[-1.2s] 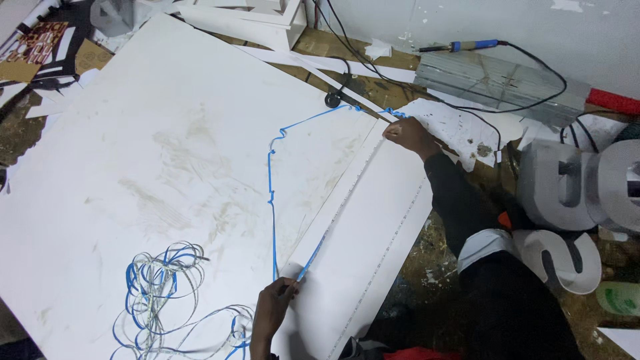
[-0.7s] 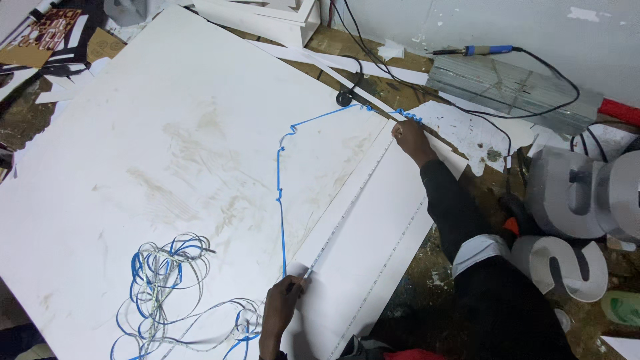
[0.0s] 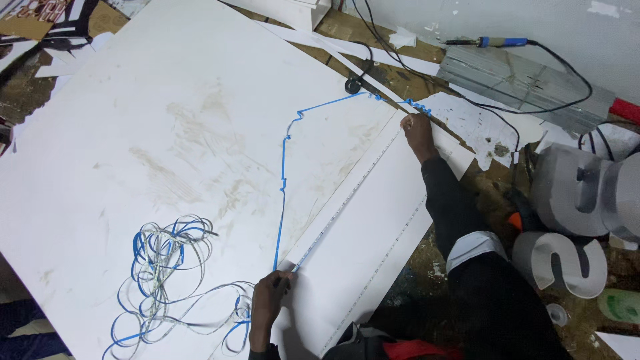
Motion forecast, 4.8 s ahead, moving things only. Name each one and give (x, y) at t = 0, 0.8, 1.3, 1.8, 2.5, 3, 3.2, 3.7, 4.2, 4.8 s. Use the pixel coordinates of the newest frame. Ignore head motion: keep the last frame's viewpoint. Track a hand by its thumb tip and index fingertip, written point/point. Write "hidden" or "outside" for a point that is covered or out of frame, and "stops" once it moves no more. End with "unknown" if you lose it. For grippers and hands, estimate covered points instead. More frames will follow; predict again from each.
LED light strip: (348, 200) (347, 203) (342, 208) (339, 211) (324, 232) (306, 248) (296, 250) (281, 264) (281, 266) (283, 276)
blue backing tape: (283, 172) (283, 172) (283, 172) (283, 172) (277, 211) (295, 225) (285, 243) (262, 261) stops
left hand: (291, 280)/(293, 288) (286, 287)/(287, 299) (277, 298)/(276, 313) (273, 305)/(272, 320) (248, 340)/(250, 347) outside outside outside (229, 315)/(229, 313) (226, 356)/(222, 356)
right hand: (399, 122)/(394, 124) (396, 123)/(397, 120) (401, 126)/(398, 125) (391, 142)/(395, 124) (383, 151)/(389, 130) (384, 149)/(392, 128) (383, 147)/(389, 127) (359, 161)/(375, 142) (333, 210)/(354, 199) (231, 330)/(236, 324)

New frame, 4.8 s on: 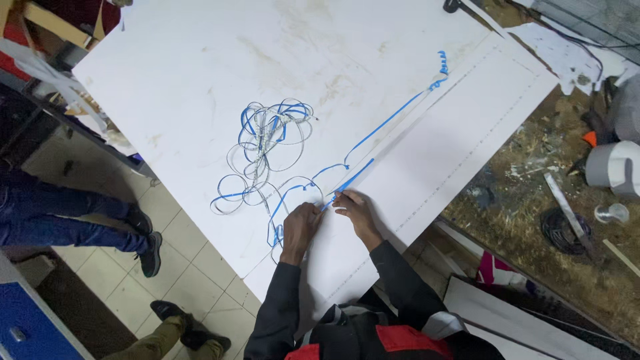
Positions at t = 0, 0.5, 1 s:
LED light strip: (376, 158) (373, 174) (363, 190)
blue backing tape: (372, 133) (372, 133) (357, 153)
left hand: (325, 212)/(319, 214) (284, 260)/(279, 261) (233, 273)/(233, 256)
right hand: (335, 189)/(333, 190) (335, 206)/(329, 203) (329, 214)/(323, 216)

